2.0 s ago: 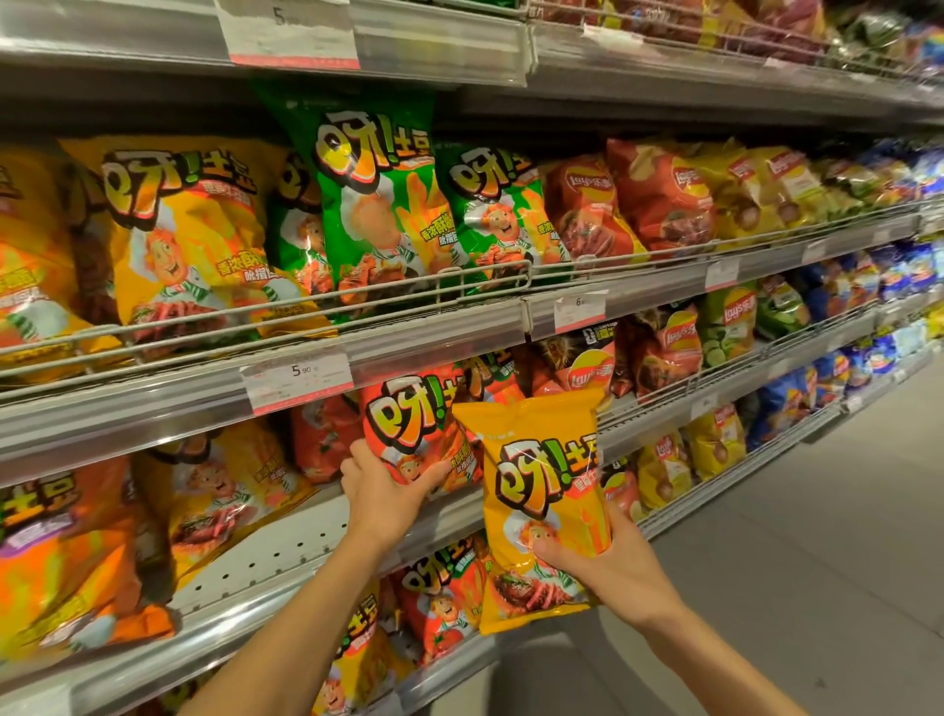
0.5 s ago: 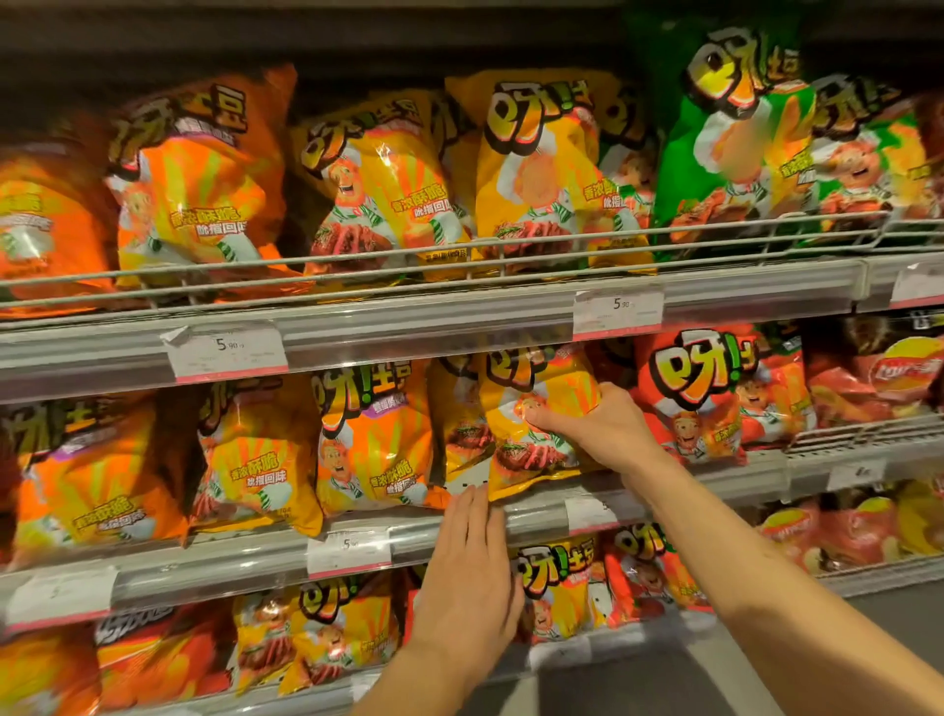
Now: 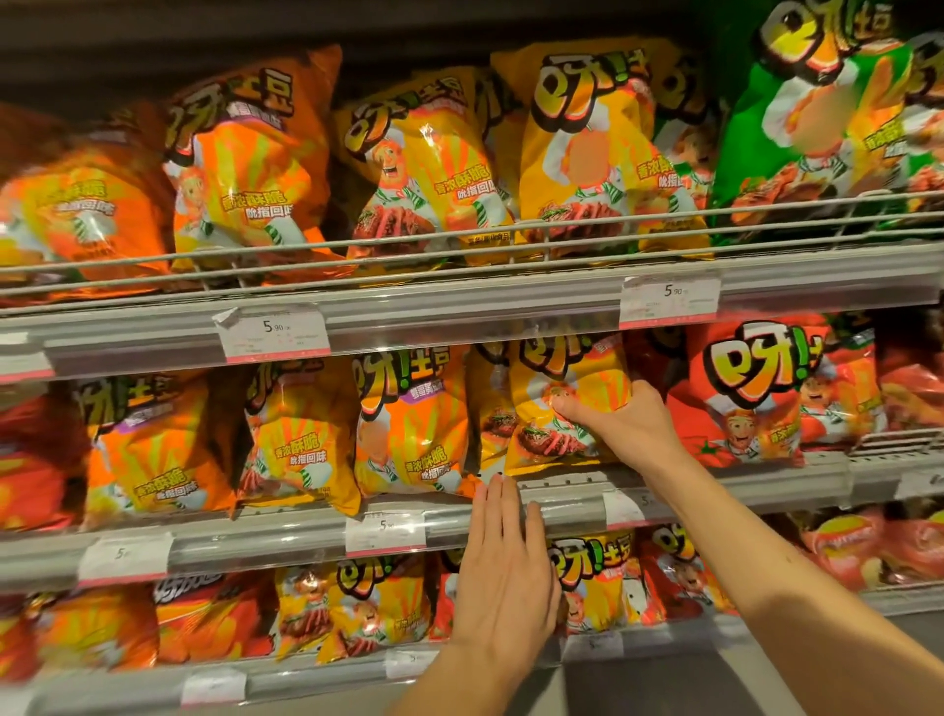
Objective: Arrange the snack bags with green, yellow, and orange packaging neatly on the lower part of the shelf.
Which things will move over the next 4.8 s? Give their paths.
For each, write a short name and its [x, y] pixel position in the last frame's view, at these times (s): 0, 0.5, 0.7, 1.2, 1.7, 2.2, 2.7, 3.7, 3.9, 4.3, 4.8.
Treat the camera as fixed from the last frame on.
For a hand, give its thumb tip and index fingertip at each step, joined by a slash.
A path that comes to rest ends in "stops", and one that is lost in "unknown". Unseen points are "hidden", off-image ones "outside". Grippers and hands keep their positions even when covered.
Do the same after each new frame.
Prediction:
yellow potato-stick bag: [299, 435] [299, 435] [299, 435] [299, 435] [298, 436] [310, 434] [317, 426] [421, 419] [415, 423] [416, 414] [416, 414]
orange potato-stick bag: [413, 421] [413, 421] [413, 421] [413, 421] [424, 419] [425, 419] [455, 423] [578, 486] [550, 487] [407, 493] [317, 431]
left hand: [544, 591]/[513, 527] [548, 582]/[514, 518] [547, 587]/[514, 522] [441, 548]/[444, 519] [284, 454]/[236, 424] [306, 452]/[283, 439] [324, 449]/[279, 421] [465, 457]/[398, 434] [458, 469]/[394, 427] [279, 561]/[274, 517] [277, 646]/[255, 556]
right hand: [554, 401]/[593, 394] [543, 436]/[580, 411] [543, 437]/[576, 419] [571, 453]/[589, 429] [371, 456]/[463, 399] [360, 446]/[454, 399] [385, 455]/[479, 382] [528, 524]/[590, 466] [489, 531]/[561, 465] [294, 574]/[409, 459] [209, 450]/[331, 410]

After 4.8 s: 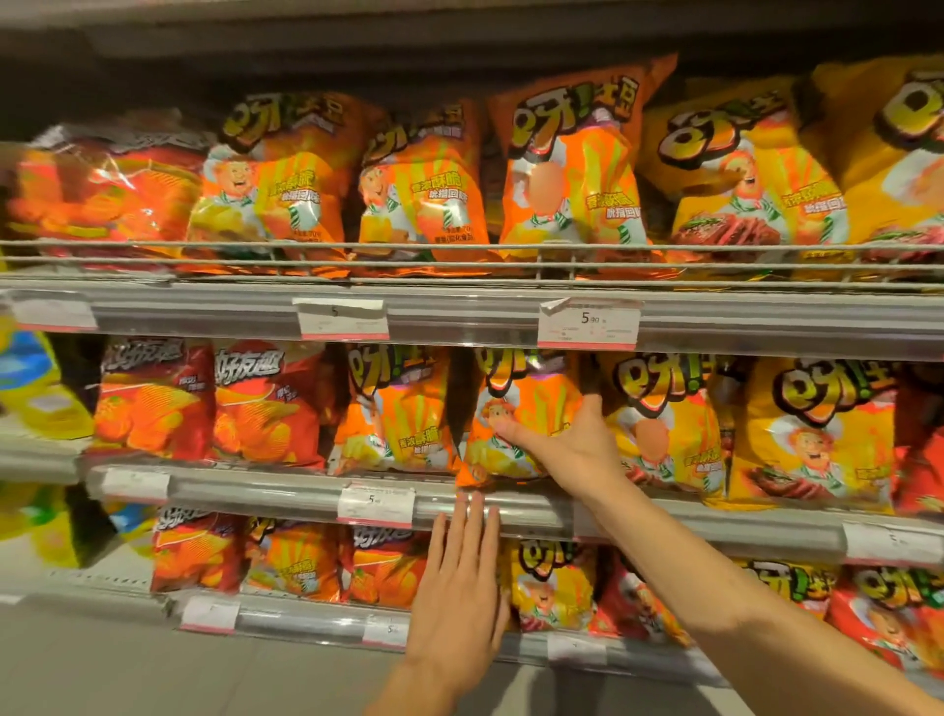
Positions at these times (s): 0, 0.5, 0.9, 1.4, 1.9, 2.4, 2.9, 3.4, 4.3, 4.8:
left hand: [508, 610]/[484, 524] [511, 573]/[493, 497] [504, 558]/[478, 493] [602, 571]/[595, 537] [729, 614]/[704, 597] [795, 633]/[754, 597] [788, 632]/[727, 578] [800, 638]/[750, 588] [588, 607]/[568, 602] [554, 587]/[528, 588]
right hand: [492, 423]/[563, 400] [486, 412]/[528, 435] [483, 418]/[531, 433] [563, 488]/[576, 438] [872, 659]/[883, 671] outside [886, 662]/[905, 647] [899, 657]/outside [749, 627]/[772, 626] [679, 617]/[694, 602]

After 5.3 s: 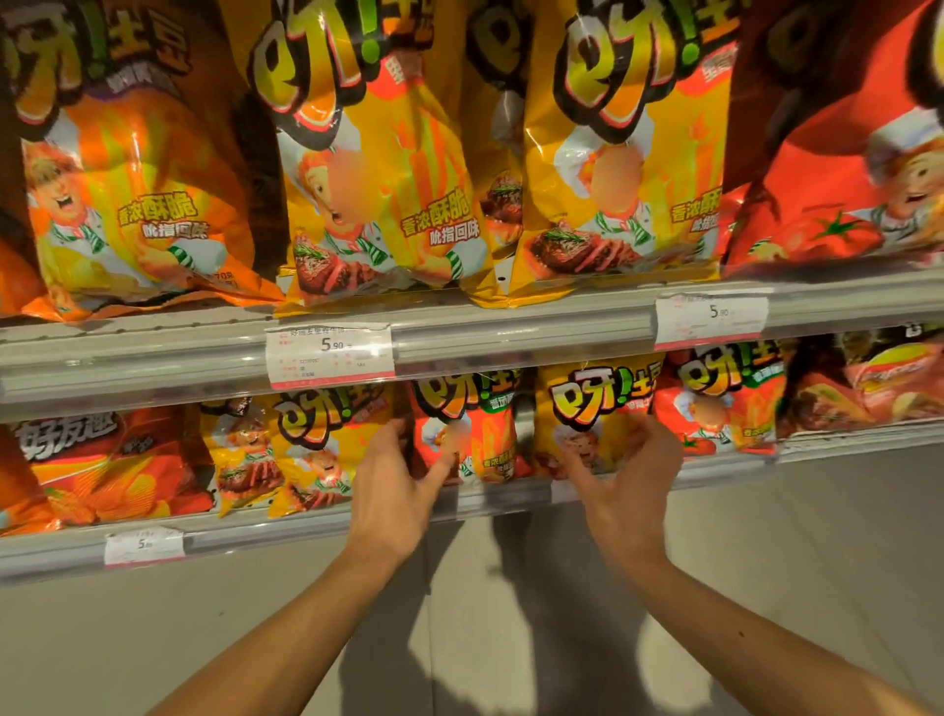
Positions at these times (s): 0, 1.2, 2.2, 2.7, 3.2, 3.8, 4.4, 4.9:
yellow potato-stick bag: [594, 418] [642, 419] [734, 549] [541, 478] [461, 419] [469, 422] stops
red tomato potato-stick bag: [466, 425] [486, 417] [593, 409] [625, 412] stops
left hand: [459, 443]/[418, 418] [500, 441]/[466, 412] [613, 449]/[594, 417] [421, 498]/[422, 481] [277, 556]/[253, 485] [282, 567]/[261, 491] [134, 530]/[136, 510] outside
right hand: [560, 434]/[610, 424] [596, 444]/[642, 425] [693, 591]/[726, 530] [495, 522]/[552, 466] [434, 425]/[473, 411] [432, 431]/[486, 403] [462, 480]/[493, 483] [198, 563]/[187, 558]

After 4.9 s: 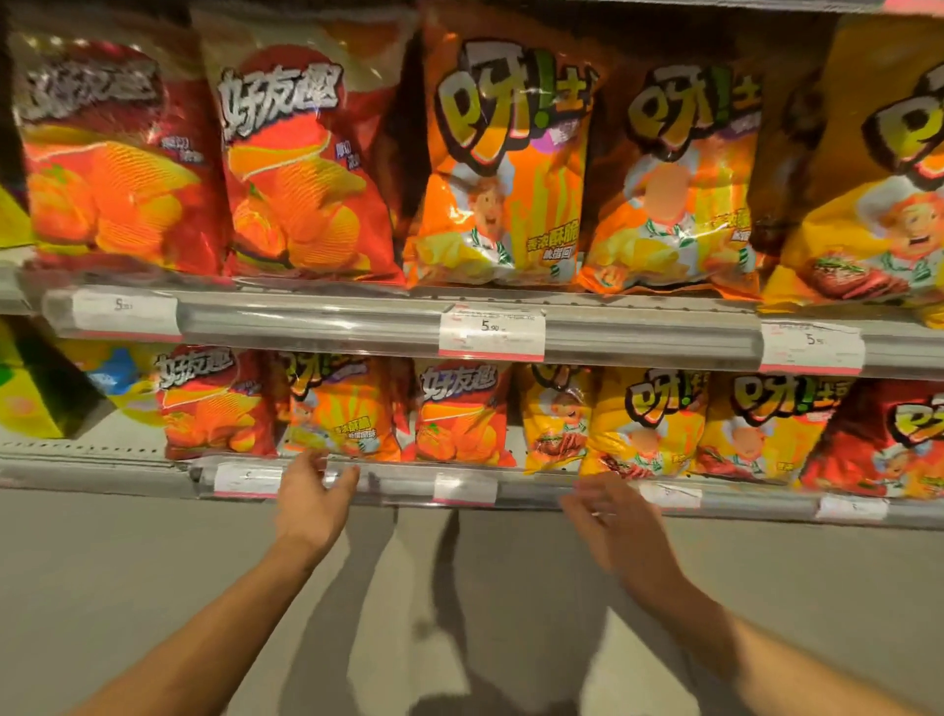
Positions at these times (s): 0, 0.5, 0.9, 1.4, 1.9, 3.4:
orange potato-stick bag: [339, 406] [342, 411] [340, 408] [377, 406] [476, 411] [468, 417]
red ridged potato chip bag: [462, 412] [462, 415] [456, 411] [523, 433] [596, 465] [342, 404]
left hand: [354, 467]/[329, 456] [355, 414]/[312, 399] [356, 411]/[321, 397] [394, 413]/[350, 396] [489, 420]/[448, 392] [321, 506]/[296, 456]
right hand: [563, 509]/[572, 501] [432, 443]/[486, 413] [436, 426]/[471, 418] [495, 461]/[541, 426] [565, 510]/[596, 474] [305, 421]/[385, 397]

